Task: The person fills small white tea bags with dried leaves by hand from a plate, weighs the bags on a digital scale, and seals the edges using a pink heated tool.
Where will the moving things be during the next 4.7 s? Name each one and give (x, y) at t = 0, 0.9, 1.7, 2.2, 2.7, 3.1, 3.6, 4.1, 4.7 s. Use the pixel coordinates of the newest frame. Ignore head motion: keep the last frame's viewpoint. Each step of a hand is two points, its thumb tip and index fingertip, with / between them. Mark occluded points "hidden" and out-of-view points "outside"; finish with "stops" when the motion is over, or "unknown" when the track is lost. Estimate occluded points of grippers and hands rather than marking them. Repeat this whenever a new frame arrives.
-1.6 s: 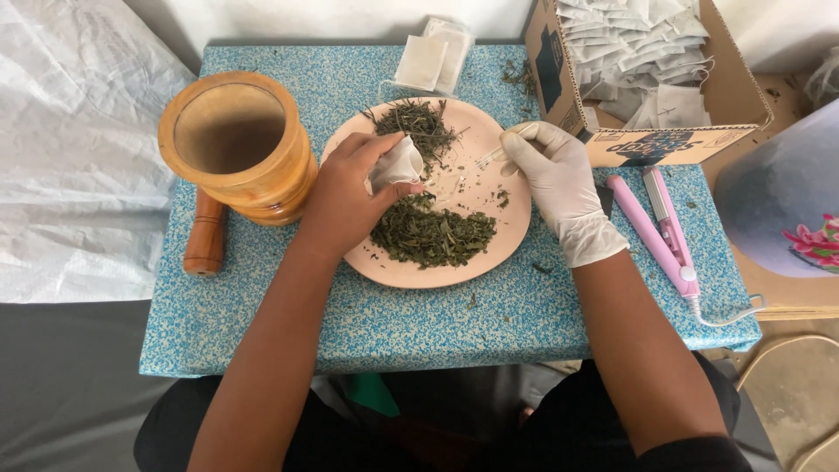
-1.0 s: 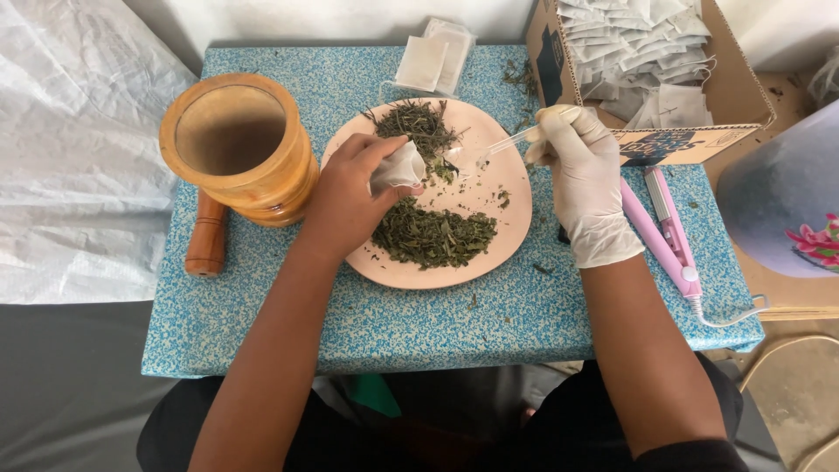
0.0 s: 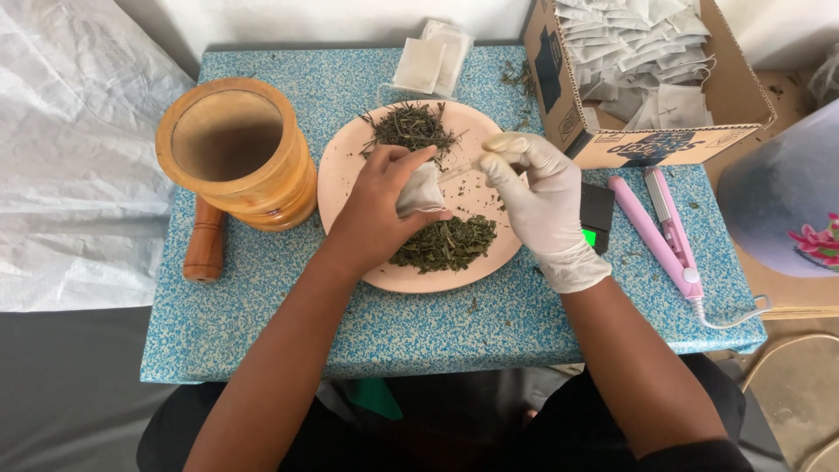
white tea bag with drawstring: (421, 190) (418, 163) (413, 160) (401, 146) (388, 140) (390, 140) (395, 142) (398, 145) (402, 145)
clear plastic spoon: (461, 170) (478, 141) (487, 129) (469, 157) (468, 163) (467, 157) (544, 126) (540, 161) (514, 147)
left hand: (447, 214)/(434, 151) (394, 153)/(410, 141) (389, 148)/(399, 135) (383, 148)/(379, 120) (371, 144)/(371, 120) (374, 143)/(372, 119) (379, 147)/(372, 117) stops
right hand: (478, 155)/(482, 152) (541, 132)/(541, 125) (570, 114)/(565, 109) (489, 147)/(500, 137) (492, 142)/(494, 134) (495, 145)/(496, 137) (572, 118)/(585, 99) (578, 118)/(589, 68) (515, 129)/(533, 115)

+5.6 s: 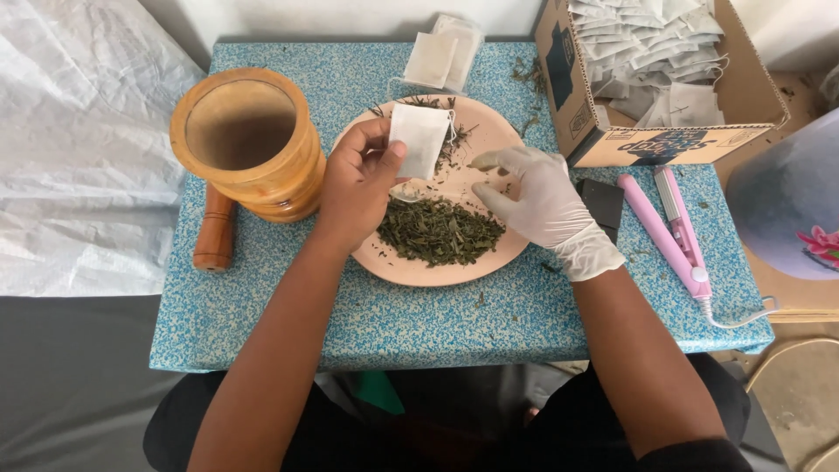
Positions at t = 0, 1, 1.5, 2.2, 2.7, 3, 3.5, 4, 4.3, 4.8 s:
white tea bag with drawstring: (418, 142) (448, 150) (460, 146) (632, 164) (622, 186) (625, 193) stops
left hand: (399, 146)/(400, 131) (461, 190)/(446, 153) (420, 166)/(414, 118) (585, 179)/(607, 170) (603, 192)/(602, 187) (591, 195)/(590, 185) (599, 199)/(605, 187) (601, 199)/(601, 187) (600, 203)/(603, 189) (596, 209)/(609, 198)
right hand: (477, 190)/(473, 167) (458, 172)/(446, 150) (456, 174)/(451, 137) (629, 175)/(640, 175) (622, 197)/(622, 186) (650, 195)/(647, 186) (650, 203)/(649, 194) (651, 205)/(648, 197) (648, 205)/(646, 197) (643, 205)/(641, 199)

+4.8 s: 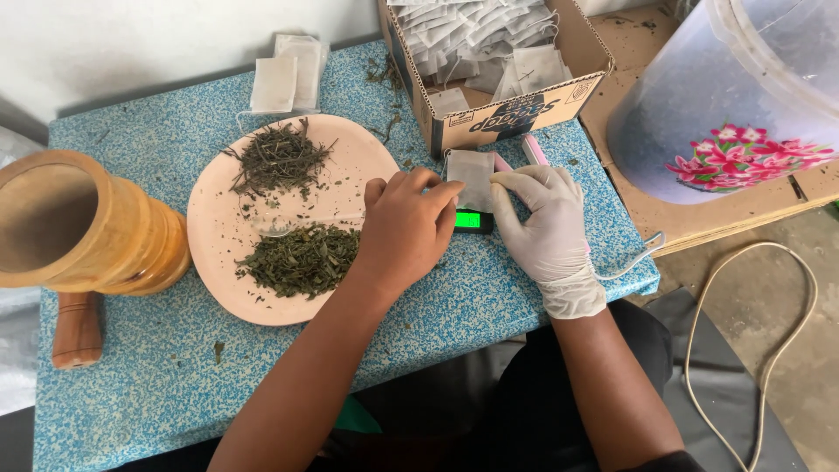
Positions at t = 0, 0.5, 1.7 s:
left hand: (449, 202)/(461, 188) (453, 201)/(460, 188) (453, 180)/(448, 177)
right hand: (495, 186)/(493, 179) (495, 187)/(492, 179) (470, 213)/(513, 136)

